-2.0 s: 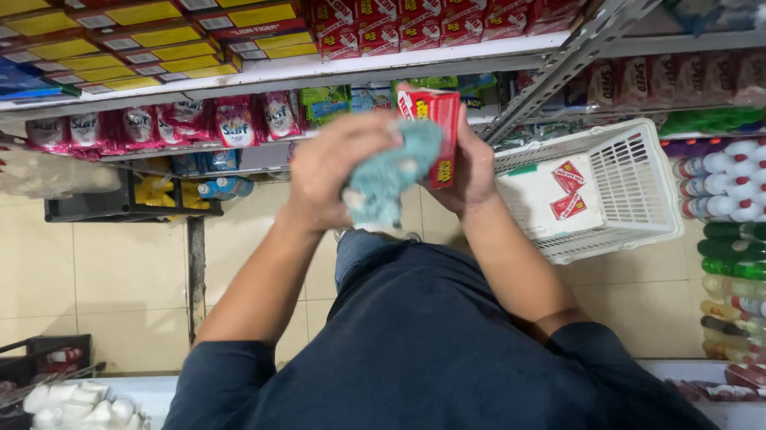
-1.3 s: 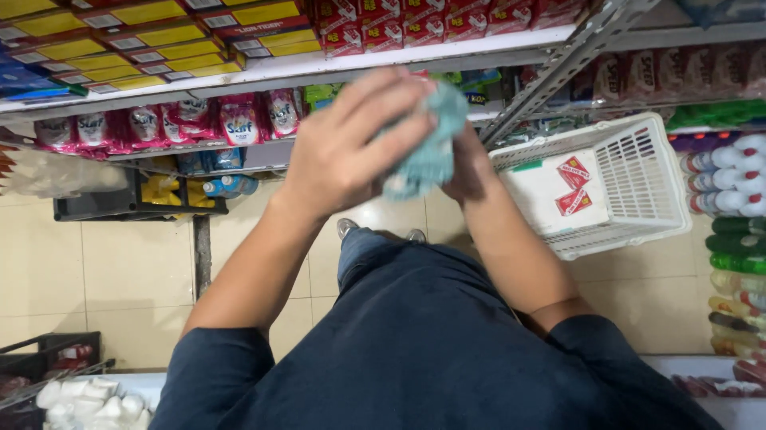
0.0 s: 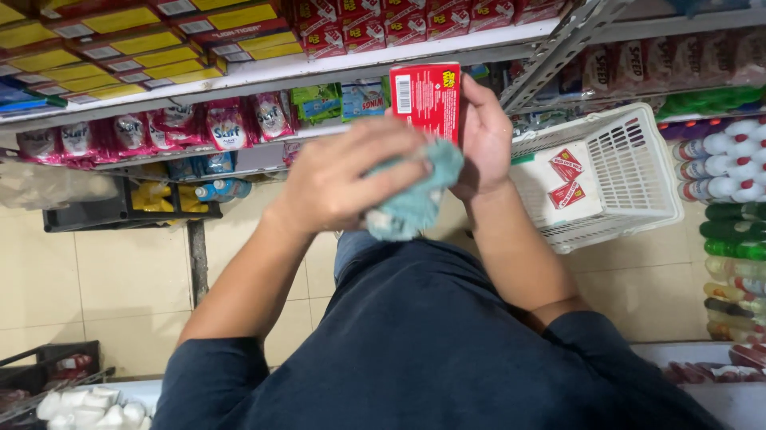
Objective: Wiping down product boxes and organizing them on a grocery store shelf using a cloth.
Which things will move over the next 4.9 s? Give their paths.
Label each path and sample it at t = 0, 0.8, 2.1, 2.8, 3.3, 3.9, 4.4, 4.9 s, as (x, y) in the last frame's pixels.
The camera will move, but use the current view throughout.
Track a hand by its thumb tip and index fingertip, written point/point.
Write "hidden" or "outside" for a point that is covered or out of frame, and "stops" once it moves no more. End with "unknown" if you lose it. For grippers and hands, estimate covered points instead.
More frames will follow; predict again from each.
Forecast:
teal cleaning cloth: (415, 191) (424, 140) (421, 199) (428, 215) (447, 171) (363, 162) (441, 124) (406, 199)
red dye wax box: (426, 110) hidden (429, 104) (433, 111) (432, 115) (431, 120) (446, 164) (432, 108)
left hand: (429, 182)/(426, 160) (422, 130)/(428, 106) (425, 196)/(433, 166) (436, 215)/(442, 184) (454, 150)/(456, 119) (394, 175)/(378, 124) (433, 110)/(447, 80) (423, 202)/(416, 170)
right hand: (468, 84)/(428, 77) (441, 89)/(412, 61) (465, 86)/(408, 67) (423, 124)/(438, 43) (432, 183)/(429, 107) (470, 96)/(440, 82) (467, 104)/(440, 93) (450, 82)/(412, 77)

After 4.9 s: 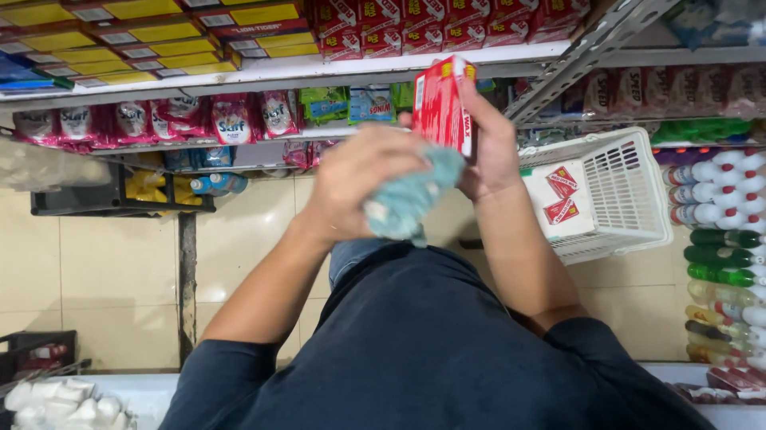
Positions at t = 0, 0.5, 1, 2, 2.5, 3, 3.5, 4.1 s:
teal cleaning cloth: (413, 195) (443, 196) (366, 214) (355, 159) (380, 149) (345, 8) outside outside
red dye wax box: (444, 107) (447, 93) (406, 102) (441, 70) (409, 51) outside outside hidden
left hand: (430, 200)/(426, 166) (455, 179)/(461, 153) (366, 207)/(382, 194) (370, 167)/(350, 82) (400, 148)/(369, 49) (357, 9)/outside outside outside
right hand: (464, 84)/(426, 76) (465, 82)/(443, 65) (435, 75)/(403, 73) (467, 115)/(459, 26) (435, 63)/(444, 15) outside outside outside

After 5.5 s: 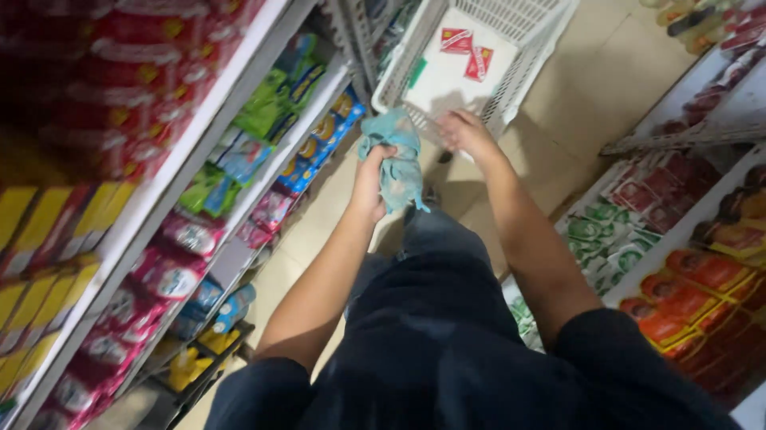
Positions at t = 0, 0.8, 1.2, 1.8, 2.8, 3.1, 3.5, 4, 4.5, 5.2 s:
teal cleaning cloth: (396, 158) (420, 230) (419, 229) (403, 196) (237, 229) (153, 63) (161, 89) (176, 90) (289, 145) (258, 152)
red dye wax box: (479, 63) (479, 63) (480, 67) (441, 106) (246, 98) (230, 90) (204, 76) (209, 68) (201, 32) (210, 41)
left hand: (392, 149)/(389, 145) (415, 220)/(425, 223) (416, 218)/(418, 218) (401, 185)/(403, 190) (215, 196)/(215, 200) (157, 67)/(133, 21) (145, 79)/(124, 62) (167, 74)/(147, 64) (293, 139)/(284, 113) (250, 130)/(244, 104)
right hand: (447, 113)/(444, 115) (455, 79)/(470, 67) (465, 73)/(501, 55) (436, 114)/(441, 112) (203, 13)/(171, 87) (222, 27)/(185, 66) outside/(123, 67) outside/(92, 53) outside outside/(100, 7)

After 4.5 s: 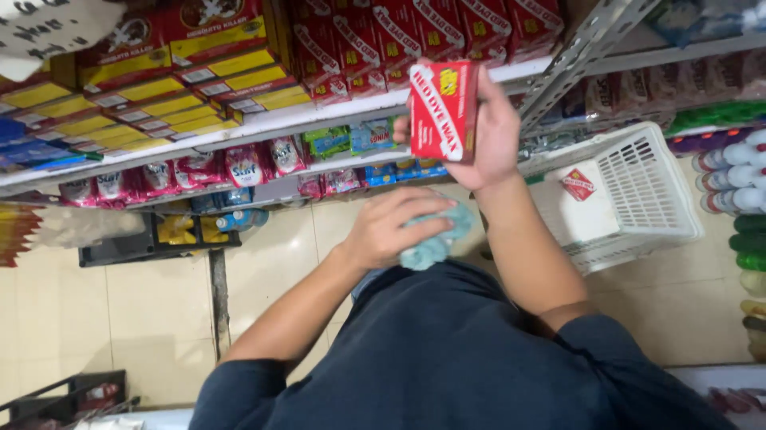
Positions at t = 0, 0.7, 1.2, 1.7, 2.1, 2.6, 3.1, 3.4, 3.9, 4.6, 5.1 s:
teal cleaning cloth: (433, 235) (422, 243) (440, 224) (433, 200) (366, 148) (425, 222) (423, 202) (397, 201) (428, 167) (425, 229) (369, 183)
red dye wax box: (442, 111) (434, 120) (449, 110) (429, 94) (424, 118) (424, 119) (425, 121) (436, 135) (424, 101) (423, 139) (435, 168)
left hand: (439, 235)/(449, 218) (430, 228)/(442, 216) (440, 222)/(459, 199) (438, 191)/(441, 169) (395, 158)/(378, 116) (437, 216)/(446, 198) (429, 198)/(439, 179) (420, 213)/(413, 182) (445, 152)/(443, 139) (441, 202)/(443, 195) (402, 185)/(387, 154)
right hand: (484, 72)/(419, 62) (462, 81)/(411, 74) (476, 73)/(431, 51) (457, 76)/(418, 58) (440, 91)/(408, 85) (466, 71)/(407, 75) (468, 75)/(425, 79) (475, 89)/(415, 93) (445, 83)/(415, 90) (440, 98)/(406, 117) (443, 141)/(421, 137)

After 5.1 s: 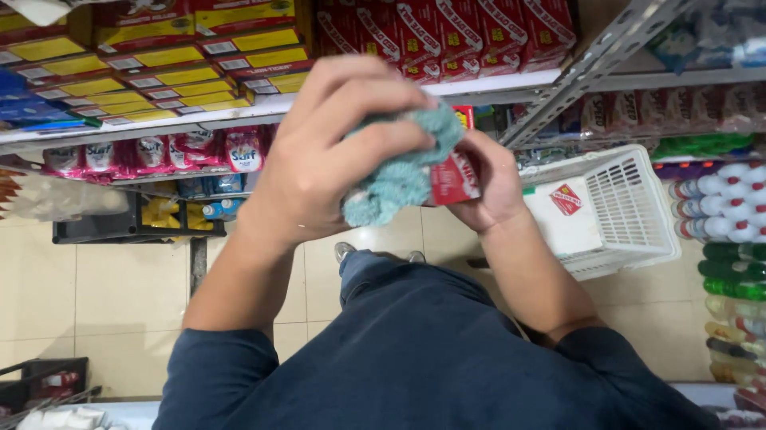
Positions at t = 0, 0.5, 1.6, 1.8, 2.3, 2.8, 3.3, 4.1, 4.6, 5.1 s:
teal cleaning cloth: (403, 165) (453, 235) (444, 172) (437, 240) (411, 192) (440, 163) (436, 158) (433, 131) (434, 215) (409, 203)
red dye wax box: (452, 161) (457, 136) (446, 128) (444, 127) (444, 119) (434, 99) (426, 83) (472, 127) (458, 109) (416, 108)
left hand: (436, 171)/(427, 136) (465, 215)/(477, 201) (466, 190)/(474, 132) (464, 223)/(472, 204) (435, 220)/(441, 180) (458, 151)/(459, 122) (462, 162)/(454, 132) (464, 143)/(462, 96) (420, 225)/(452, 195) (416, 198)/(426, 171)
right hand: (462, 135)/(440, 128) (509, 104)/(442, 98) (434, 208)/(455, 113) (429, 168)/(455, 90) (424, 165)/(456, 80) (481, 79)/(425, 99) (462, 85)/(420, 100) (506, 70)/(458, 73) (501, 81)/(477, 68) (458, 98)/(408, 83)

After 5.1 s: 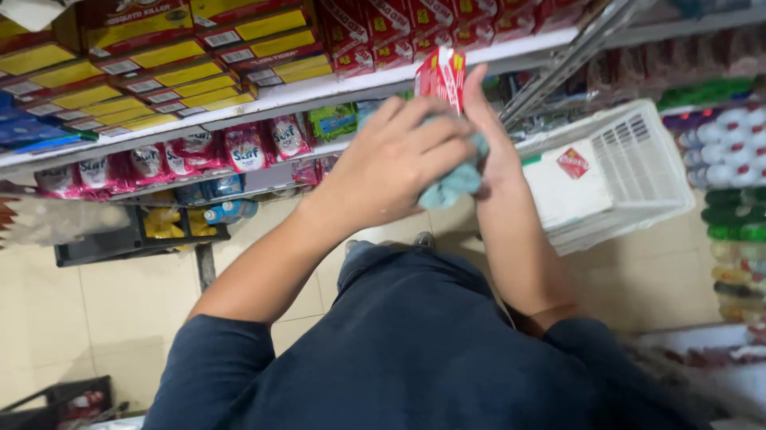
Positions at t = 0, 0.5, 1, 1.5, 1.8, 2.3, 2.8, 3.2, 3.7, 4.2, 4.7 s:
teal cleaning cloth: (455, 177) (327, 195) (309, 163) (504, 160) (452, 193) (418, 171) (436, 107) (404, 105) (400, 123) (402, 121) (436, 131)
red dye wax box: (442, 86) (410, 115) (416, 134) (472, 84) (492, 90) (481, 112) outside outside outside hidden hidden
left hand: (460, 171)/(471, 143) (368, 186)/(329, 89) (332, 142)/(328, 106) (514, 143)/(520, 125) (489, 192)/(475, 172) (453, 157)/(436, 68) (461, 86)/(407, 7) (424, 93)/(392, 36) (416, 114)/(403, 67) (419, 111)/(409, 73) (430, 82)/(441, 90)
right hand: (488, 70)/(429, 62) (415, 129)/(468, 56) (433, 129)/(429, 68) (506, 81)/(475, 49) (524, 59)/(466, 55) (531, 15)/(471, 53) (504, 4)/outside outside outside outside outside

